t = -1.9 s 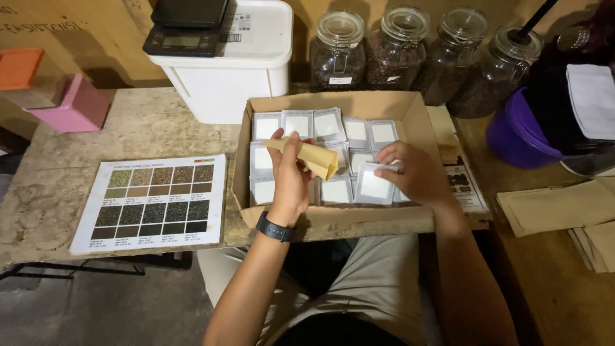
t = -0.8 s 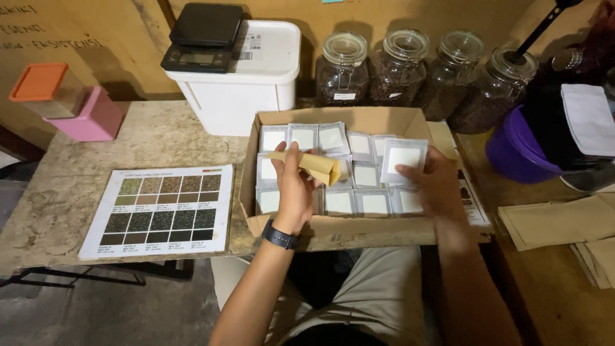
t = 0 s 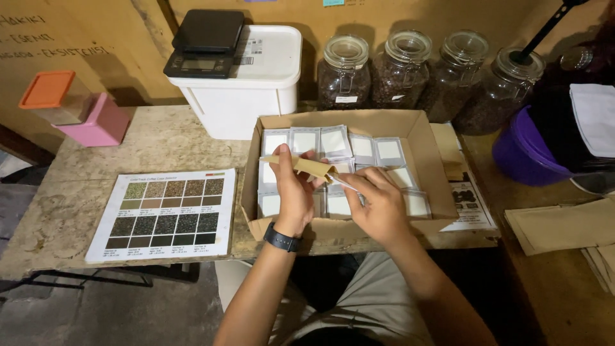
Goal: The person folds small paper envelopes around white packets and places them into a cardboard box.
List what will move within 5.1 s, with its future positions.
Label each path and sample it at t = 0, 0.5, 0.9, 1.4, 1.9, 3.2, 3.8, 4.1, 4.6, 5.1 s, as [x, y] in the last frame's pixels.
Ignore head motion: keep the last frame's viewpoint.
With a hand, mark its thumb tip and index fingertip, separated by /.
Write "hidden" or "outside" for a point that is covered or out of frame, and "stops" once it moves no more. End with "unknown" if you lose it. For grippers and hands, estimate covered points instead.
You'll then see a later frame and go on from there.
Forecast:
small brown paper envelope: [306, 166] [305, 165] [306, 164] [306, 165] [310, 165] [306, 169] [316, 171] [395, 177] [569, 284] [584, 280]
left hand: [280, 147]/[286, 148] [285, 145]/[283, 145] [293, 144]/[282, 143] [297, 145]/[283, 143] [305, 145]/[288, 142] [283, 149]/[308, 154] [290, 150]/[318, 155] [315, 157]/[331, 159] [328, 168]/[340, 167] [318, 165]/[329, 169]
right hand: [347, 182]/[339, 180] [351, 184]/[341, 180] [350, 184]/[341, 178] [348, 184]/[344, 178] [346, 184]/[343, 182] [307, 194]/[316, 180] [335, 184]/[324, 185] [414, 195]/[437, 189] outside [602, 296]/outside

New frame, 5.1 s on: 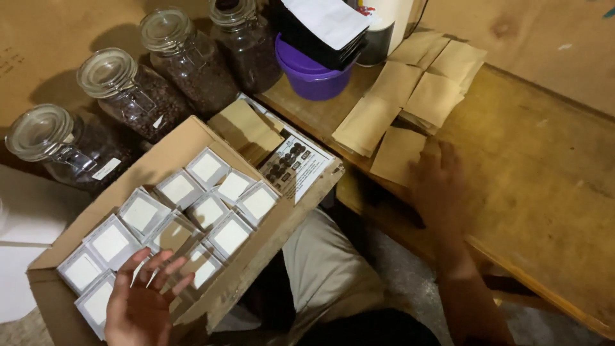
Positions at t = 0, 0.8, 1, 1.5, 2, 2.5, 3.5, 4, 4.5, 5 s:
small brown paper envelope: [240, 125] [240, 125] [240, 125] [239, 120] [226, 125] [158, 220] [121, 262] [66, 278] [98, 242] [94, 247]
left hand: [119, 271]/[145, 254] [125, 279]/[145, 255] [125, 275]/[149, 253] [135, 273]/[155, 255] [140, 262]/[161, 240] [136, 251]/[141, 248] [147, 250]/[156, 246] [123, 257]/[125, 258] [44, 224]/[94, 217] [55, 226]/[79, 226]
right hand: [415, 159]/[431, 139] [377, 167]/[389, 149] [320, 156]/[322, 138] [265, 144]/[250, 136] [249, 114]/[248, 106] [191, 182]/[185, 171] [163, 249]/[152, 243] [145, 249]/[121, 252] [126, 239]/[112, 240] [133, 238]/[119, 240]

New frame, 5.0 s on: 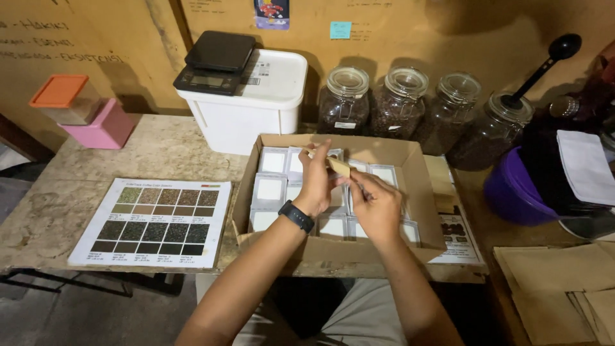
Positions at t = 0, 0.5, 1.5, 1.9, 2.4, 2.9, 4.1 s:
small brown paper envelope: [332, 164] [344, 172] [328, 167] [330, 167] [351, 181] [355, 189] [330, 163]
white square packet: [396, 208] [396, 208] [389, 206] [390, 203] [383, 180] [382, 177] [386, 166]
left hand: [330, 136]/[315, 143] [347, 147]/[332, 140] [321, 134]/[309, 144] [322, 133]/[305, 144] [372, 176]/[367, 164] [379, 192]/[376, 173] [319, 130]/[327, 146]
right hand: [353, 181]/[350, 175] [337, 191]/[341, 186] [395, 211]/[386, 201] [389, 212]/[389, 196] [390, 164]/[388, 166] [403, 159]/[401, 163] [401, 162]/[406, 162]

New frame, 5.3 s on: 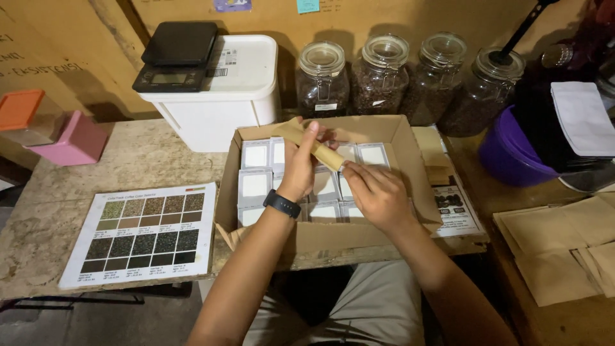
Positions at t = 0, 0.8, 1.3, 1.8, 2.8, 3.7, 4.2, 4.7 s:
small brown paper envelope: [315, 146] [321, 151] [319, 148] [321, 151] [314, 148] [329, 152] [332, 145] [351, 160]
white square packet: [343, 167] [346, 167] [344, 163] [336, 173] [320, 173] hidden hidden hidden
left hand: [315, 121]/[304, 116] [315, 121]/[321, 128] [300, 117]/[320, 129] [306, 119]/[309, 115] [292, 119]/[321, 130] [325, 120]/[341, 135] [332, 137]/[329, 133] [351, 138]/[322, 120]
right hand: [347, 173]/[344, 171] [353, 175]/[344, 172] [351, 174]/[351, 166] [346, 175]/[341, 173] [330, 192]/[324, 173] [341, 187]/[342, 166] [364, 165]/[357, 163] [375, 161]/[369, 157]

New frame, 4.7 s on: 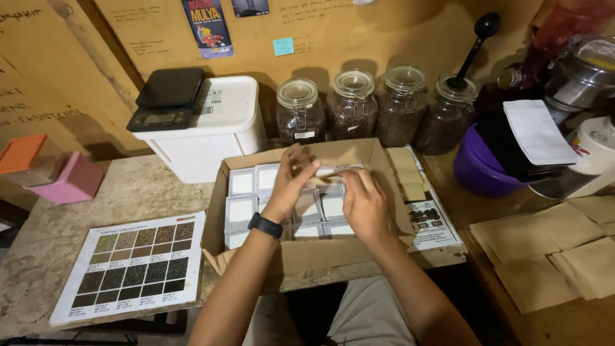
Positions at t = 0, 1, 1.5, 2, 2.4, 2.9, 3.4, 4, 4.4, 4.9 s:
small brown paper envelope: [325, 179] [329, 183] [324, 178] [311, 182] [330, 159] [321, 157] [340, 170] [331, 186] [326, 186] [319, 184]
left hand: [321, 159]/[298, 145] [326, 173]/[323, 188] [328, 174]/[325, 172] [312, 165]/[308, 161] [333, 181]/[330, 171] [329, 169]/[323, 166] [339, 199]/[328, 184] [340, 186]/[336, 178] [321, 164]/[324, 174] [316, 160]/[318, 167]
right hand: [347, 179]/[341, 176] [340, 176]/[342, 177] [330, 186]/[337, 185] [324, 201]/[329, 205] [345, 178]/[340, 189] [348, 173]/[355, 168] [335, 176]/[339, 176] [341, 179]/[345, 198] [334, 178]/[340, 198] [326, 188]/[337, 204]

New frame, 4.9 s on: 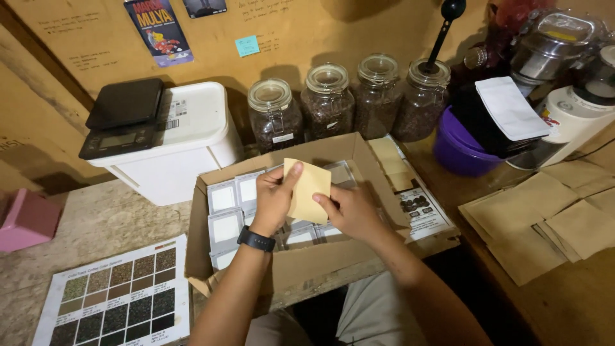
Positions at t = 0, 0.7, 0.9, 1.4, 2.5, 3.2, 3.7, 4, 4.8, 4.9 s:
small brown paper envelope: [307, 190] [310, 179] [309, 179] [315, 174] [463, 184] [532, 257] stops
left hand: [300, 166]/[303, 173] [314, 169]/[313, 170] [311, 166]/[310, 172] [314, 172]/[313, 177] [314, 175]/[319, 191] [317, 181]/[316, 193] [320, 182]/[319, 195] [319, 183]/[319, 196] [316, 186]/[314, 195] [315, 185]/[312, 194]
right hand: [315, 194]/[329, 209] [320, 192]/[333, 207] [319, 189]/[333, 205] [328, 182]/[336, 201] [468, 211]/[488, 199] [544, 273]/[571, 265] [524, 269]/[526, 268] [504, 262]/[529, 265] [460, 259]/[462, 260] [424, 265]/[426, 264]

